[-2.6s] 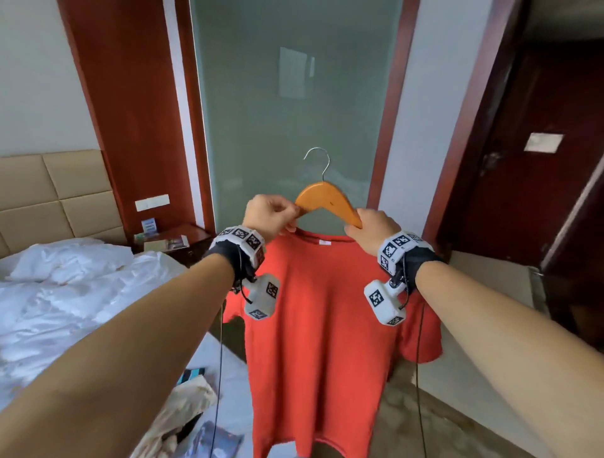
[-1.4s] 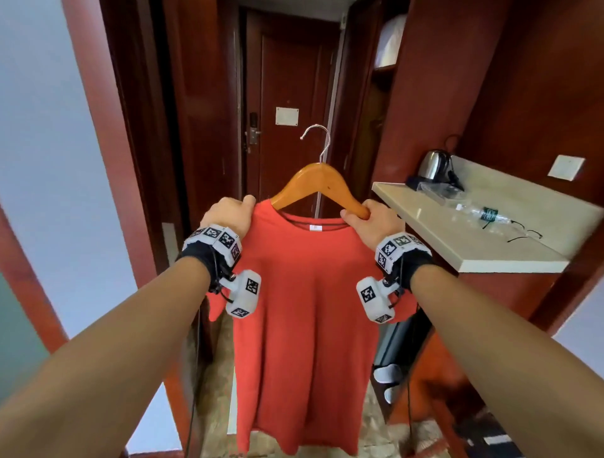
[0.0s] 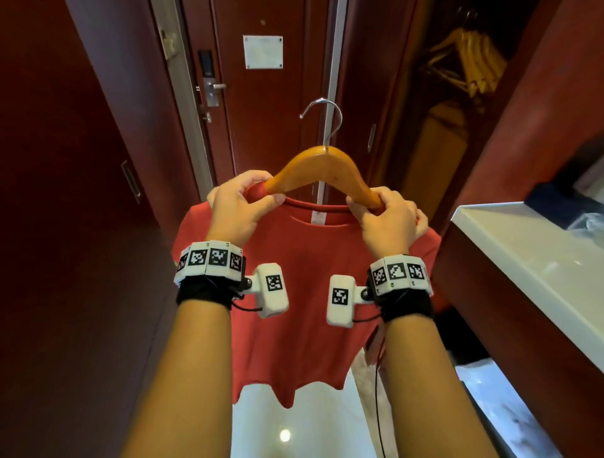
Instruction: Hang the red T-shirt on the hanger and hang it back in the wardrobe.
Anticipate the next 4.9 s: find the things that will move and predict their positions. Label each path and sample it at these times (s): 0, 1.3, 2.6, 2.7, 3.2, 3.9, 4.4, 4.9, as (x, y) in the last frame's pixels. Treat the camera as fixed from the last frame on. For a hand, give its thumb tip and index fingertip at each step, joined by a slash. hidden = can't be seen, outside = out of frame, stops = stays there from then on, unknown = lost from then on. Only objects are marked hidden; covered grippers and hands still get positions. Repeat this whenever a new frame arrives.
red T-shirt: (304, 297) (376, 144) (437, 106) (435, 102) (433, 100) (425, 108) (425, 103) (422, 101)
wooden hanger: (323, 164) (399, 83) (474, 18) (473, 17) (462, 25) (457, 36) (460, 38) (452, 35)
left hand: (284, 193)/(276, 179) (377, 95)/(375, 93) (451, 38)/(452, 34) (453, 33)/(456, 26) (448, 37)/(447, 34) (449, 41)/(445, 34) (465, 39)/(465, 39) (460, 50)/(456, 50)
right hand: (352, 194)/(362, 198) (413, 101)/(417, 96) (475, 38)/(483, 37) (472, 37)/(481, 36) (459, 43)/(469, 42) (452, 55)/(464, 53) (463, 64)/(465, 65) (459, 69)/(465, 66)

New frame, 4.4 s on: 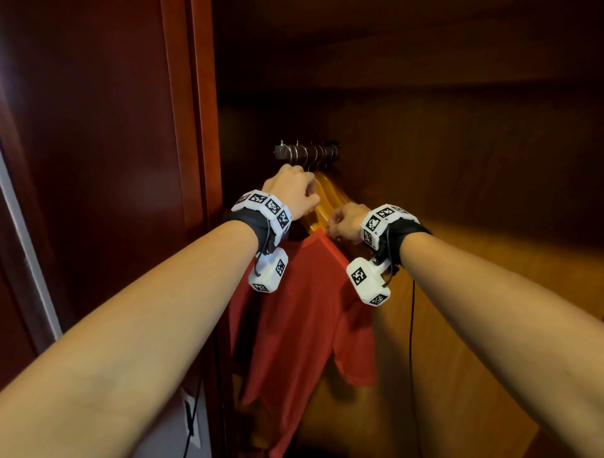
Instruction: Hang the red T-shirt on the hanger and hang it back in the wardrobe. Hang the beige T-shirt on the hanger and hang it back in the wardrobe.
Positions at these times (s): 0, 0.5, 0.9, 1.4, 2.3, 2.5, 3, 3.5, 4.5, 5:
red T-shirt: (297, 330) (289, 326) (284, 328) (294, 337) (294, 337) (294, 337) (294, 337) hidden hidden hidden
wooden hanger: (297, 189) (280, 184) (277, 183) (280, 186) (280, 186) (280, 186) hidden hidden hidden hidden
wooden hanger: (318, 189) (318, 189) (305, 185) (324, 180) (449, 253) (519, 388) hidden hidden hidden hidden
left hand: (317, 195)/(312, 193) (309, 210)/(302, 210) (307, 212)/(301, 212) (323, 205)/(320, 208) (470, 209)/(445, 228) (539, 304)/(506, 317) unknown
right hand: (326, 234)/(328, 233) (317, 238)/(319, 228) (320, 226)/(323, 218) (345, 209)/(353, 220) (474, 276)/(492, 288) (535, 385)/(570, 412) unknown

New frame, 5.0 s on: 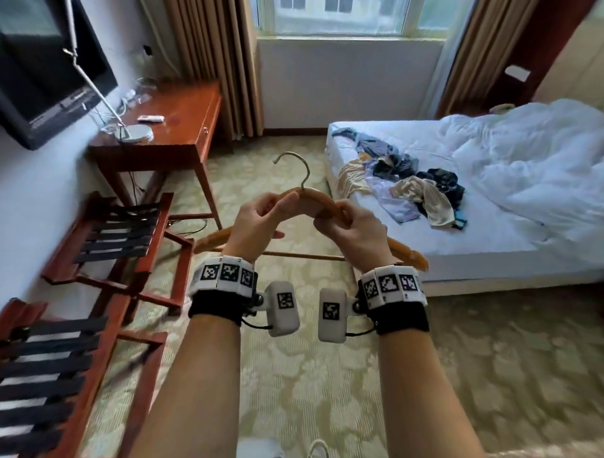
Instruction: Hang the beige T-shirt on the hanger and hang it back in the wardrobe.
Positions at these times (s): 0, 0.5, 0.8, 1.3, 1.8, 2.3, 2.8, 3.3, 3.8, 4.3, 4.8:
wooden hanger: (306, 201) (316, 128) (329, 101) (370, 84) (415, 85) (448, 110) (457, 145) (446, 163) (444, 164) (457, 141) (493, 85)
beige T-shirt: (427, 198) (427, 198) (427, 198) (427, 198) (427, 198) (427, 198) (427, 198) (418, 189) (419, 188) (437, 150) (459, 106)
left hand: (294, 193)/(293, 204) (308, 122)/(312, 129) (321, 92)/(325, 105) (366, 75)/(365, 87) (415, 78)/(411, 90) (452, 104)/(448, 112) (431, 146)/(430, 149) (418, 174)/(419, 178) (424, 175)/(423, 176) (455, 138)/(454, 142) (475, 92)/(472, 94)
right hand: (313, 214)/(320, 213) (319, 133)/(325, 138) (330, 105)/(335, 113) (370, 89)/(374, 94) (414, 84)/(416, 95) (441, 112)/(441, 112) (449, 148)/(451, 148) (439, 163)/(442, 165) (438, 166)/(441, 164) (448, 145)/(454, 143) (483, 90)/(488, 89)

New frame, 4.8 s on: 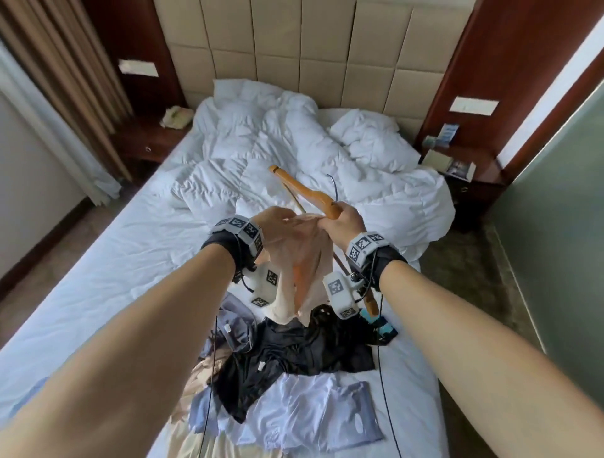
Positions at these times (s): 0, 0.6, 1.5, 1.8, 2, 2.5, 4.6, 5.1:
wooden hanger: (326, 204) (340, 128) (323, 138) (312, 124) (312, 122) (310, 93) (381, 100) (377, 93)
beige T-shirt: (297, 264) (294, 220) (270, 205) (270, 206) (263, 219) (264, 263) (215, 222) (192, 239)
left hand: (307, 232)/(295, 231) (275, 181)/(266, 196) (256, 67)/(254, 73) (244, 58)/(239, 73) (226, 68)/(223, 77) (276, 118)/(271, 119) (184, 49)/(194, 57) (162, 38)/(178, 49)
right hand: (320, 222)/(322, 213) (332, 152)/(336, 148) (302, 179)/(311, 159) (286, 169)/(302, 147) (303, 157)/(303, 143) (307, 114)/(319, 132) (393, 60)/(371, 120) (395, 49)/(374, 115)

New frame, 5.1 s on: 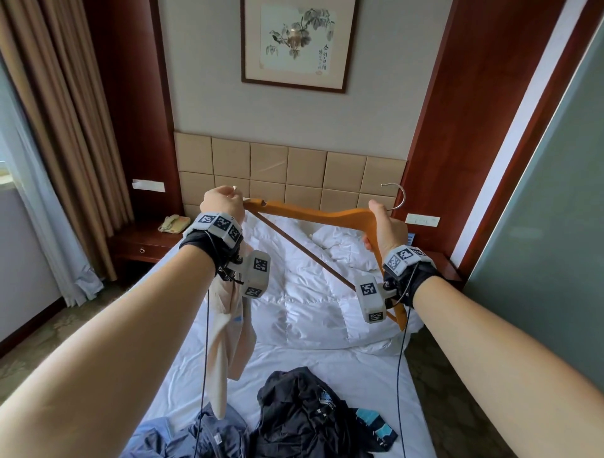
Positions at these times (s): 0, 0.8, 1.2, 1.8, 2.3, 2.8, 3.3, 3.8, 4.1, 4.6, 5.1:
wooden hanger: (364, 221) (315, 223) (321, 228) (318, 219) (312, 225) (307, 205) (303, 195) (306, 199) (312, 200) (326, 209) (351, 203)
beige T-shirt: (229, 321) (276, 327) (291, 321) (298, 309) (283, 320) (296, 301) (299, 288) (304, 295) (310, 291) (330, 311) (340, 321)
left hand: (234, 188)/(239, 192) (291, 212)/(293, 222) (326, 215)/(325, 221) (343, 217)/(314, 231) (325, 220)/(314, 227) (327, 208)/(314, 213) (322, 197)/(307, 202) (321, 202)/(304, 207) (331, 200)/(309, 209) (345, 201)/(329, 213) (340, 198)/(325, 225)
right hand: (372, 201)/(363, 232) (312, 242)/(313, 223) (316, 239)/(319, 236) (316, 241)/(318, 228) (323, 243)/(314, 254) (349, 243)/(352, 252) (381, 260)/(381, 265) (390, 268)/(391, 271) (377, 245)/(383, 258) (349, 220)/(338, 226) (361, 225)/(369, 222)

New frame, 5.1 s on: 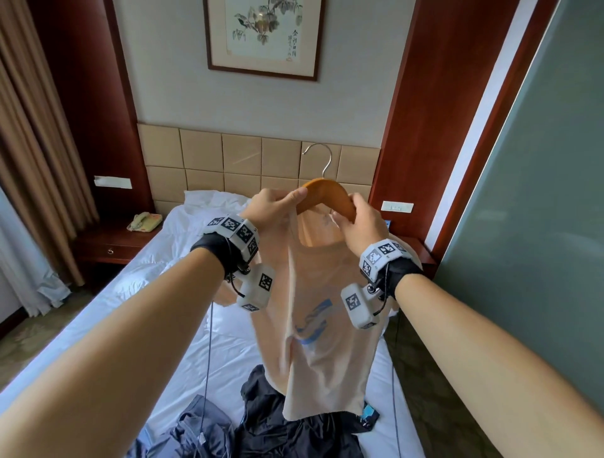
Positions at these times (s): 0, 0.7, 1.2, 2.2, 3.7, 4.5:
wooden hanger: (323, 192) (359, 220) (359, 258) (293, 268) (279, 224) (304, 226)
beige T-shirt: (316, 312) (311, 326) (303, 366) (307, 370) (274, 344) (296, 346)
left hand: (310, 186)/(297, 215) (258, 238)/(260, 247) (238, 274)/(240, 282) (298, 262)/(280, 278) (279, 217)/(271, 228) (303, 220)/(297, 232)
right hand: (333, 214)/(342, 210) (369, 236)/(376, 240) (369, 278)/(373, 278) (328, 276)/(327, 282) (303, 268)/(298, 269) (301, 273)/(306, 272)

